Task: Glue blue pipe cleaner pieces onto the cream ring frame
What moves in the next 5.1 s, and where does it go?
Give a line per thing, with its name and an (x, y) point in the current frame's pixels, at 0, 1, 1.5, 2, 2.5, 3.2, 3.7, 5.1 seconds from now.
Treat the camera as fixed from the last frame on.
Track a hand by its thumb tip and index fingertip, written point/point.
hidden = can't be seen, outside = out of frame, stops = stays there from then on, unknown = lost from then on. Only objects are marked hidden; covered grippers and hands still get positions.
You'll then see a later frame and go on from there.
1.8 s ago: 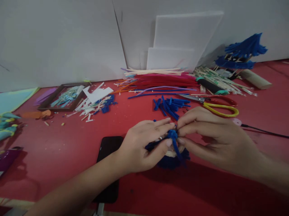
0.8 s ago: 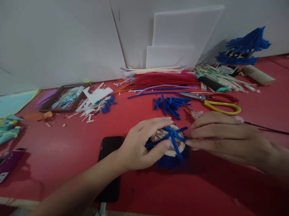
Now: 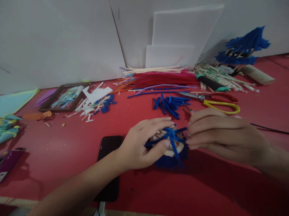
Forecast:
cream ring frame with blue pipe cleaner roof: (169, 147) (169, 149) (169, 149) (169, 149) (169, 146) (167, 141) (167, 142) (163, 138)
left hand: (171, 144)/(176, 128) (172, 140)/(175, 129) (176, 143)/(176, 131) (176, 142)/(176, 133) (175, 146)/(176, 124) (174, 176)/(167, 117) (177, 175)/(170, 117) (172, 163)/(158, 109)
right hand: (193, 140)/(187, 146) (176, 134)/(175, 137) (176, 132)/(176, 138) (176, 131)/(176, 138) (188, 139)/(183, 128) (193, 144)/(188, 143) (198, 141)/(189, 144) (226, 125)/(210, 118)

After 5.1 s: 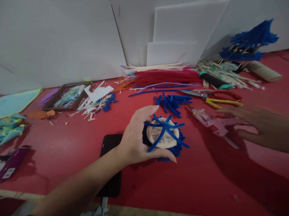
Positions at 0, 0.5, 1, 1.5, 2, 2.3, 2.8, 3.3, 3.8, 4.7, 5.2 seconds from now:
pink hot glue gun: (218, 124) (224, 131) (238, 146) (236, 150) (238, 150) (239, 150) (241, 150) (240, 148) (242, 147) stops
left hand: (173, 161)/(159, 108) (174, 159)/(168, 118) (165, 159)/(158, 107) (173, 159)/(165, 113) (173, 162)/(167, 116) (173, 162)/(167, 116) (172, 162)/(166, 116) (171, 155)/(168, 117) (170, 151)/(166, 116) stops

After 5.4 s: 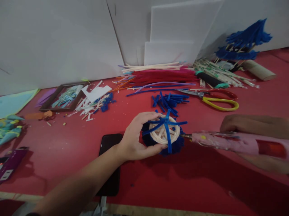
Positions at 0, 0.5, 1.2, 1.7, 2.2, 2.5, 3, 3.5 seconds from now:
cream ring frame with blue pipe cleaner roof: (164, 132) (168, 138) (166, 141) stops
pink hot glue gun: (236, 143) (220, 128) (215, 119) stops
short blue pipe cleaner piece: hidden hidden (166, 98) (180, 85) (187, 92) (210, 102) (211, 117) (186, 122)
left hand: (165, 149)/(160, 116) (173, 173)/(163, 118) (123, 106)/(134, 107) (177, 96)/(180, 78) (161, 93)/(161, 97) (176, 98)/(169, 105) (162, 110)/(169, 118) (158, 107)/(163, 116)
right hand: (239, 144)/(227, 139) (233, 120)/(211, 118) (166, 96)/(163, 100) (177, 80)/(183, 100) (169, 96)/(166, 89) (174, 105)/(172, 109) (180, 124)/(178, 130) (193, 125)/(198, 131)

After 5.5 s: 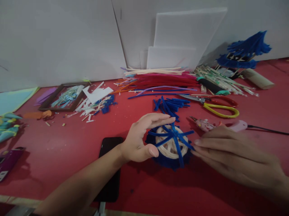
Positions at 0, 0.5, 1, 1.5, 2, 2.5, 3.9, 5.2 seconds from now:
short blue pipe cleaner piece: (185, 143) (183, 142) (183, 142) (185, 143) (188, 145) (182, 137) (187, 144) (184, 144)
left hand: (157, 164)/(170, 118) (162, 174)/(173, 120) (176, 180)/(180, 124) (179, 173)/(180, 126) (178, 176)/(181, 126) (180, 176)/(178, 127) (176, 192)/(177, 131) (175, 194)/(179, 130)
right hand: (202, 144)/(194, 150) (198, 147)/(190, 150) (198, 146)/(191, 148) (193, 142)/(188, 142) (183, 138)/(184, 144) (183, 134)/(184, 138) (192, 142)/(186, 136) (199, 145)/(190, 151)

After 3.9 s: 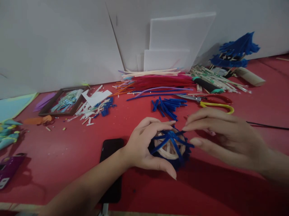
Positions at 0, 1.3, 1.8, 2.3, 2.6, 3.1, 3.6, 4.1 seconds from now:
left hand: (176, 188)/(174, 130) (175, 191)/(176, 129) (174, 190)/(176, 129) (175, 190)/(175, 126) (175, 190)/(175, 126) (174, 180)/(174, 126) (175, 147)/(178, 122) (161, 156)/(181, 128)
right hand: (189, 139)/(183, 134) (196, 142)/(188, 149) (196, 143)/(187, 149) (194, 148)/(183, 146) (192, 148)/(182, 145) (198, 146)/(186, 138) (193, 149)/(177, 141) (223, 111)/(233, 122)

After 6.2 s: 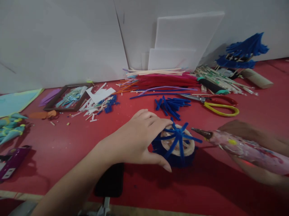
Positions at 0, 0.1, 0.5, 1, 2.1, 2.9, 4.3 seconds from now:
pink hot glue gun: hidden hidden (241, 156) (242, 156) (251, 160) (250, 158) hidden
left hand: (176, 173)/(172, 130) (180, 180)/(171, 133) (186, 164)/(174, 127) (180, 143)/(181, 132) (173, 110)/(173, 121) (169, 108)/(170, 118) (177, 118)/(171, 118)

